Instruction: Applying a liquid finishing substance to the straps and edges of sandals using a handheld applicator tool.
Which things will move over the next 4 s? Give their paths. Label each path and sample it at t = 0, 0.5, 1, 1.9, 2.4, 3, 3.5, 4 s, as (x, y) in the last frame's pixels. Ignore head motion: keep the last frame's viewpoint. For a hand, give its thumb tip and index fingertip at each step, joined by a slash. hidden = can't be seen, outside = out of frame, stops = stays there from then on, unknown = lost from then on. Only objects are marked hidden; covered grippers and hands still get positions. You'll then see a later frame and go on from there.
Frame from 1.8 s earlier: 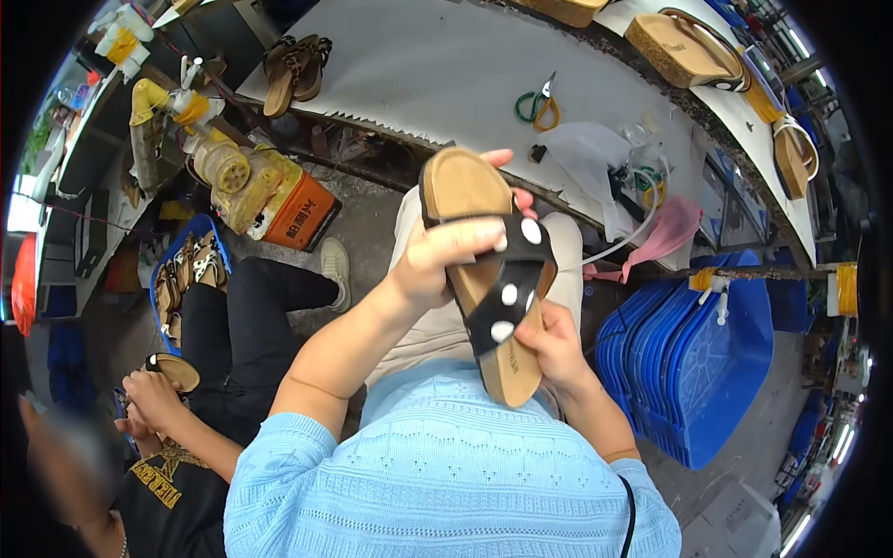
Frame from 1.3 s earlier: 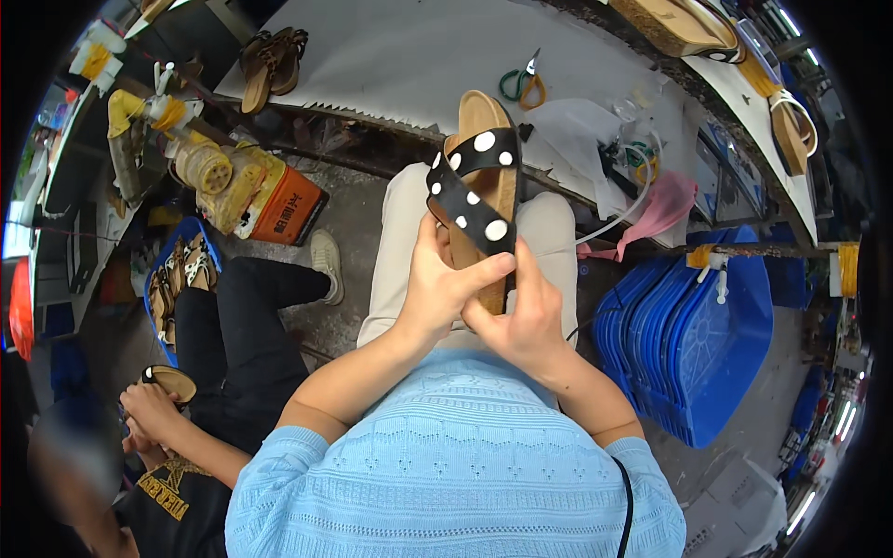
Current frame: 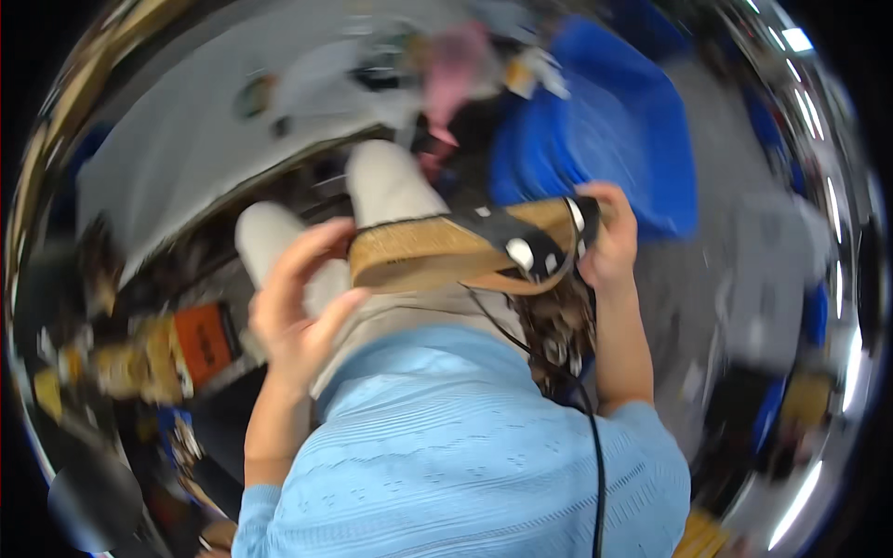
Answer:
black polka-dot cross-strap sandal: (474, 248) (604, 307) hidden hidden hidden hidden hidden hidden
black polka-dot cross-strap sandal: hidden hidden hidden hidden (257, 173) (231, 293) (226, 309) (223, 283)
left hand: (353, 279)/(337, 229) (238, 208)/(233, 180) unknown
right hand: (582, 210)/(582, 192) (626, 320)/(623, 319) (552, 214)/(549, 215) (299, 154)/(271, 115) (307, 210)/(273, 194) (300, 294)/(286, 288) (293, 308)/(282, 285) (310, 300)/(289, 252)

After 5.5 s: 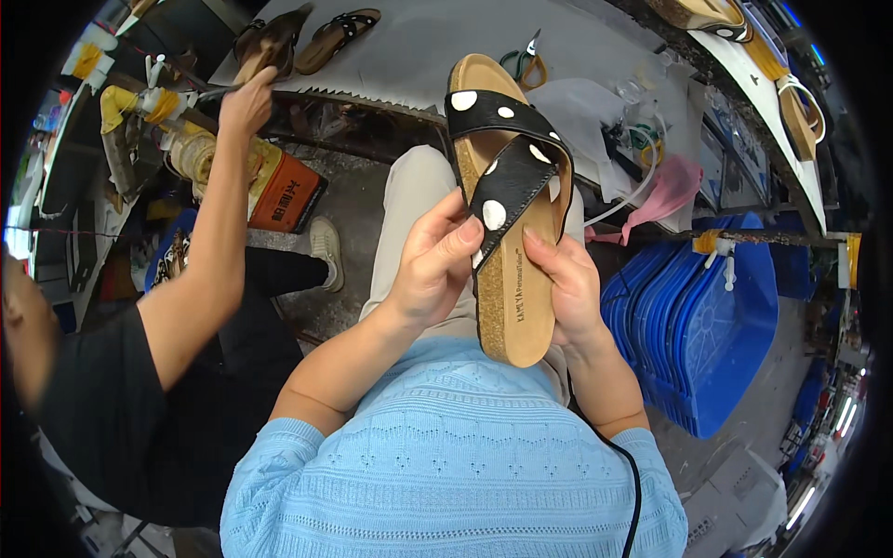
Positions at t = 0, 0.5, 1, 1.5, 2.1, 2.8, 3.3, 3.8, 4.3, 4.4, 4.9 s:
black polka-dot cross-strap sandal: (512, 206) (524, 205) (509, 214) (589, 299) (647, 434) hidden hidden hidden hidden hidden hidden
black polka-dot cross-strap sandal: hidden hidden hidden hidden hidden hidden outside (389, 1) (511, 194) (499, 201) (474, 235)
left hand: (473, 226)/(499, 181) (487, 232)/(461, 167) (503, 299)/(453, 177) (503, 237)/(556, 201) (562, 230)/(582, 224) unknown
right hand: (534, 232)/(502, 222) (545, 215)/(501, 220) (602, 218)/(520, 243) (670, 317)/(670, 292) (663, 473)/(665, 465) (611, 407)/(608, 405) (641, 255)/(639, 240) (428, 219)/(445, 119) (537, 267)/(511, 247) (531, 271)/(506, 253) (515, 296)/(495, 284)

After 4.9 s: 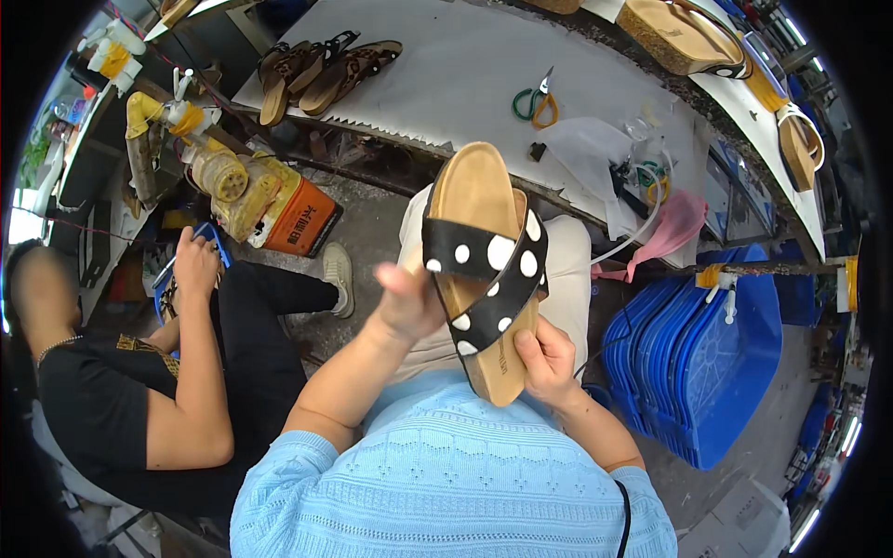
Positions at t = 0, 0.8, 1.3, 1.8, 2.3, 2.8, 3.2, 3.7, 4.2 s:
black polka-dot cross-strap sandal: (484, 272) (477, 274) (486, 244) (507, 280) (624, 315) (618, 470) hidden hidden hidden
left hand: (375, 276)/(495, 201) (436, 272)/(494, 155) (503, 328)/(490, 245) (490, 284)/(506, 259) (482, 250)/(502, 236) (456, 189)/(473, 183) outside outside outside
right hand: (520, 331)/(502, 319) (521, 332)/(528, 290) (527, 315)/(543, 278) (589, 200)/(580, 188) (711, 339)/(711, 303) (631, 482)/(628, 475) (602, 430)/(600, 429) (626, 303)/(625, 296) (619, 231)/(618, 183)

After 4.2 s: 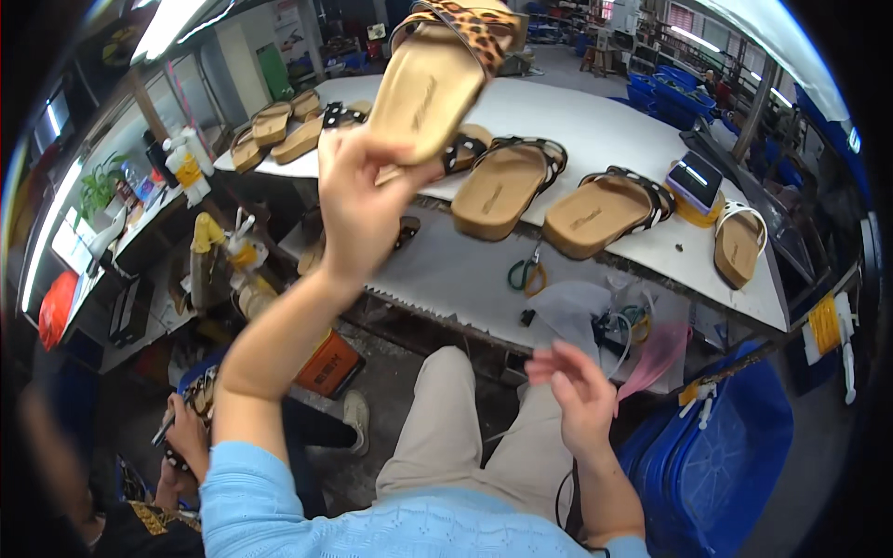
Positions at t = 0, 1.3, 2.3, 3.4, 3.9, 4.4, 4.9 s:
leopard-print cross-strap sandal: (440, 81) (428, 411) (449, 394) (455, 419) (443, 418) (428, 410) (427, 397)
left hand: (441, 169)/(411, 148) (332, 373)/(442, 331) (400, 373)/(431, 344) (444, 380)/(427, 343) (457, 399)/(420, 351) (413, 375)/(394, 335) (398, 356)/(385, 318)
right hand: (553, 377)/(555, 342) (470, 466)/(468, 444) (498, 449)/(492, 421) (481, 473)/(489, 431) (458, 425)/(472, 420) (451, 442)/(460, 400) (461, 440)/(467, 407)

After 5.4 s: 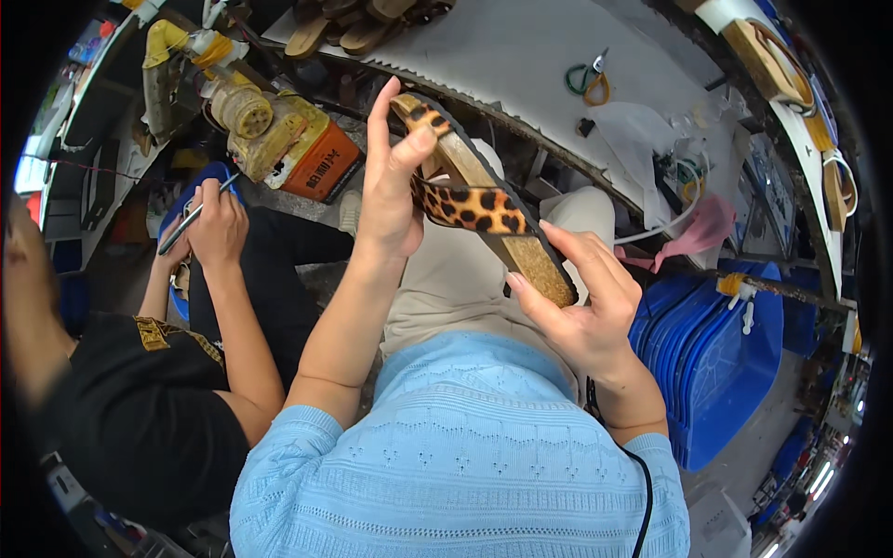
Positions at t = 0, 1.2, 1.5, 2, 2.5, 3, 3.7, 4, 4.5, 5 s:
leopard-print cross-strap sandal: (479, 199) (465, 157) (390, 151) (241, 144) (203, 175) (200, 170) (219, 165) (335, 131) (416, 146) (457, 157)
left hand: (423, 130)/(396, 86) (427, 156)/(378, 125) (392, 133)/(342, 110) (225, 126)/(207, 158) (192, 158)/(174, 186) (192, 150)/(172, 179) (207, 151)/(190, 177) (368, 122)/(311, 132) (470, 167)/(391, 136) (528, 210)/(428, 140)
right hand: (524, 276)/(550, 228) (526, 235)/(531, 186) (445, 224)/(443, 169) (525, 227)/(524, 206) (539, 234)/(540, 224) (530, 232)/(531, 223) (500, 207)/(499, 199) (366, 139)/(372, 93) (441, 142)/(446, 130) (471, 186)/(502, 151)

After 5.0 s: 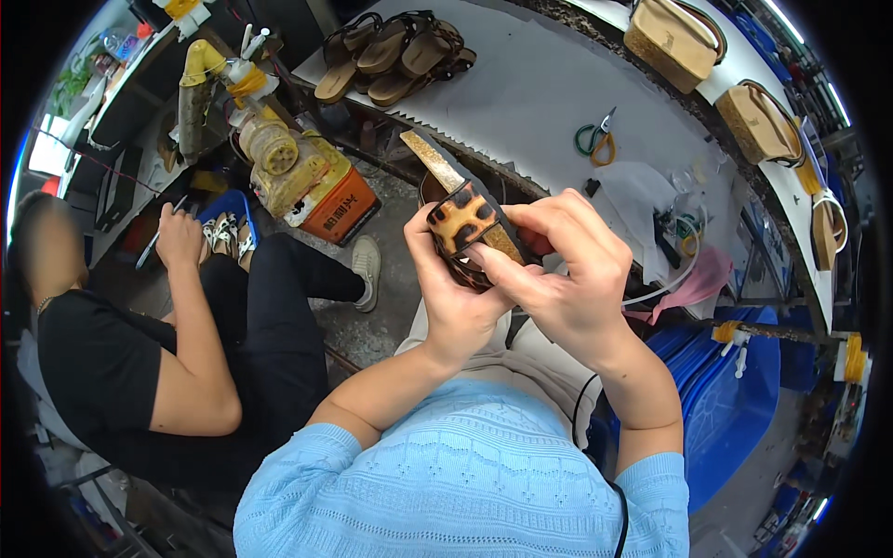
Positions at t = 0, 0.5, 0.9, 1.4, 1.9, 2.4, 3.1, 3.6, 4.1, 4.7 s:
leopard-print cross-strap sandal: (477, 226) (489, 241) (502, 266) (510, 268) (500, 237) (543, 279) (528, 268) (553, 268) (554, 250) (555, 251)
clear plastic applicator syringe: hidden hidden hidden hidden hidden hidden hidden hidden (667, 344) (642, 329)
left hand: (534, 273)/(451, 207) (525, 277)/(460, 220) (547, 302)/(479, 217) (557, 314)/(492, 229) (541, 300)/(479, 224) (526, 260)/(525, 219) (515, 256)/(493, 199) (546, 257)/(530, 203) (569, 250)/(534, 213) (577, 261)/(536, 225)
right hand: (489, 253)/(516, 224) (524, 259)/(529, 234) (536, 254)/(532, 242) (545, 258)/(543, 255) (555, 269)/(564, 265) (774, 343)/(785, 348) unknown

